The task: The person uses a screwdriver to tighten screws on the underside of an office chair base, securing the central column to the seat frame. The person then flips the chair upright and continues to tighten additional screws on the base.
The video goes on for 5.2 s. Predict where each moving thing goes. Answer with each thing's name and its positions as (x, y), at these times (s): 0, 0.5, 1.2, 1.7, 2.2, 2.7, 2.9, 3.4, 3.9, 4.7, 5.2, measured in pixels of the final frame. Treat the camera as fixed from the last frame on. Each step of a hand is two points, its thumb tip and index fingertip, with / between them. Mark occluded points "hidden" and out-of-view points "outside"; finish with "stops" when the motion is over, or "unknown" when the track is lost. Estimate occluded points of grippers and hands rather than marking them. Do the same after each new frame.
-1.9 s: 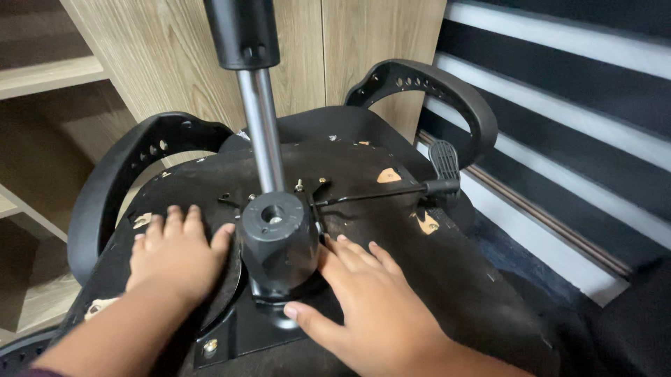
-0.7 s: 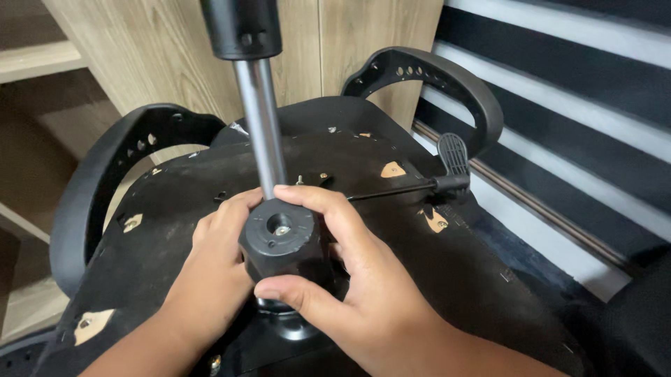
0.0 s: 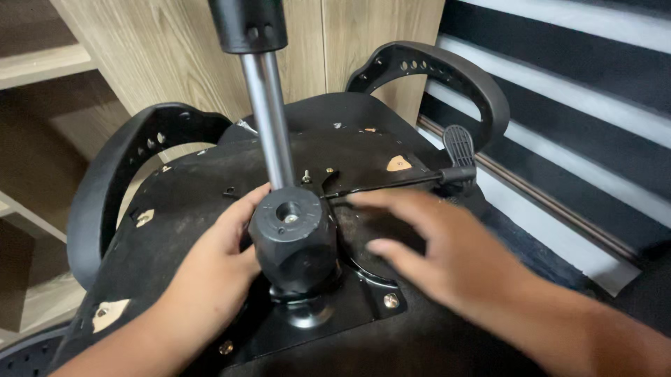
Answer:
black-handled screwdriver: hidden hidden hidden hidden outside (581, 202) (596, 209) (577, 206) (487, 137) (381, 98) (338, 88)
left hand: (290, 238)/(286, 188) (291, 206)/(291, 180) (293, 212)/(286, 181) (287, 208)/(285, 176) (272, 213)/(278, 178) (286, 309)/(262, 244) (288, 320)/(260, 254) (231, 337)/(232, 274) (134, 369)/(162, 276) (222, 190)/(223, 183) (277, 197)/(263, 189)
right hand: (371, 254)/(358, 198) (466, 176)/(479, 143) (484, 191)/(488, 167) outside (589, 250)/(545, 244) (450, 227)/(433, 227) (465, 229)/(451, 229) (442, 238)/(432, 232) (365, 204)/(354, 195) (275, 162)/(264, 169) (266, 171)/(255, 199)

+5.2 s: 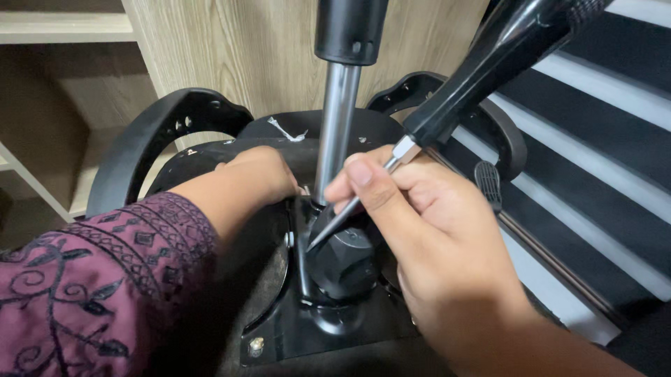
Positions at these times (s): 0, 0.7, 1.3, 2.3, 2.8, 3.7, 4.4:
black-handled screwdriver: (446, 110) (418, 115) (206, 94) (141, 122) (113, 115) (134, 117) (125, 120)
brass screw: hidden hidden hidden (107, 265) (133, 275) (114, 256) (98, 268)
left hand: (302, 196)/(287, 186) (285, 189)/(279, 184) (104, 201)/(100, 187) (118, 261)/(116, 255) (121, 265)/(119, 260) (139, 261)/(128, 255) (111, 271)/(122, 262)
right hand: (362, 169)/(334, 193) (428, 81)/(377, 110) (177, 107)/(192, 98) (109, 79)/(149, 78) (81, 64)/(127, 58) (102, 64)/(146, 48) (90, 68)/(141, 41)

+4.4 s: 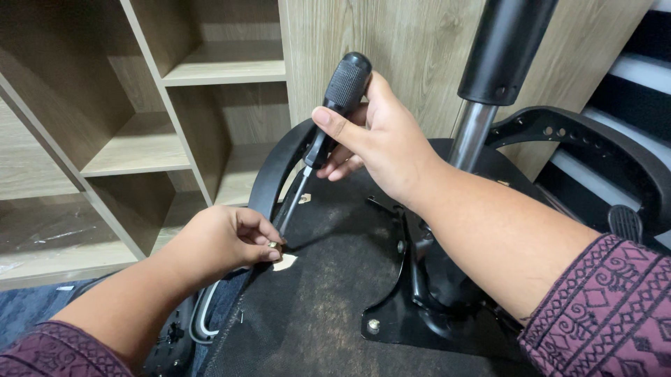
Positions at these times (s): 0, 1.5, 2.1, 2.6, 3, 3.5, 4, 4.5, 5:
black-handled screwdriver: (323, 145) (316, 146) (314, 144) (302, 149) (282, 141) (287, 141) (275, 144) (269, 144) (260, 154)
left hand: (275, 253)/(281, 248) (280, 245)/(280, 243) (278, 244)/(282, 242) (281, 243)/(283, 243) (285, 243)/(285, 248) (293, 223)/(286, 207) (277, 132)/(252, 111) (278, 140)/(255, 126) (261, 147)/(263, 124)
right hand: (320, 111)/(338, 91) (315, 120)/(329, 84) (317, 118)/(324, 82) (298, 130)/(309, 83) (273, 118)/(279, 63) (292, 77)/(280, 35) (280, 103)/(272, 48) (272, 102)/(259, 32) (244, 76)/(242, 35)

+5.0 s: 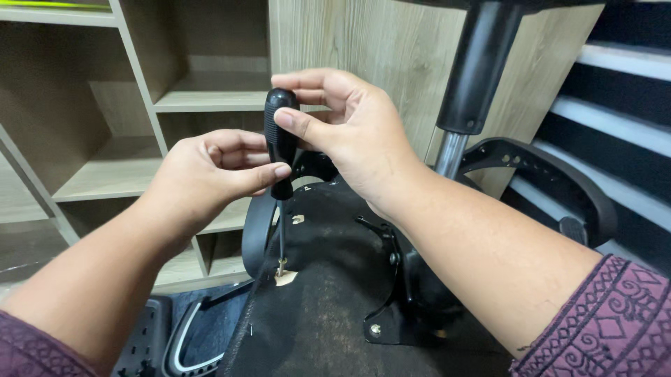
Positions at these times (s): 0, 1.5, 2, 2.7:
left hand: (280, 170)/(279, 151) (290, 187)/(286, 165) (275, 269)/(276, 259) (285, 261)/(279, 252)
right hand: (281, 115)/(278, 83) (284, 104)/(289, 88) (286, 102)/(287, 85) (279, 94)/(271, 81)

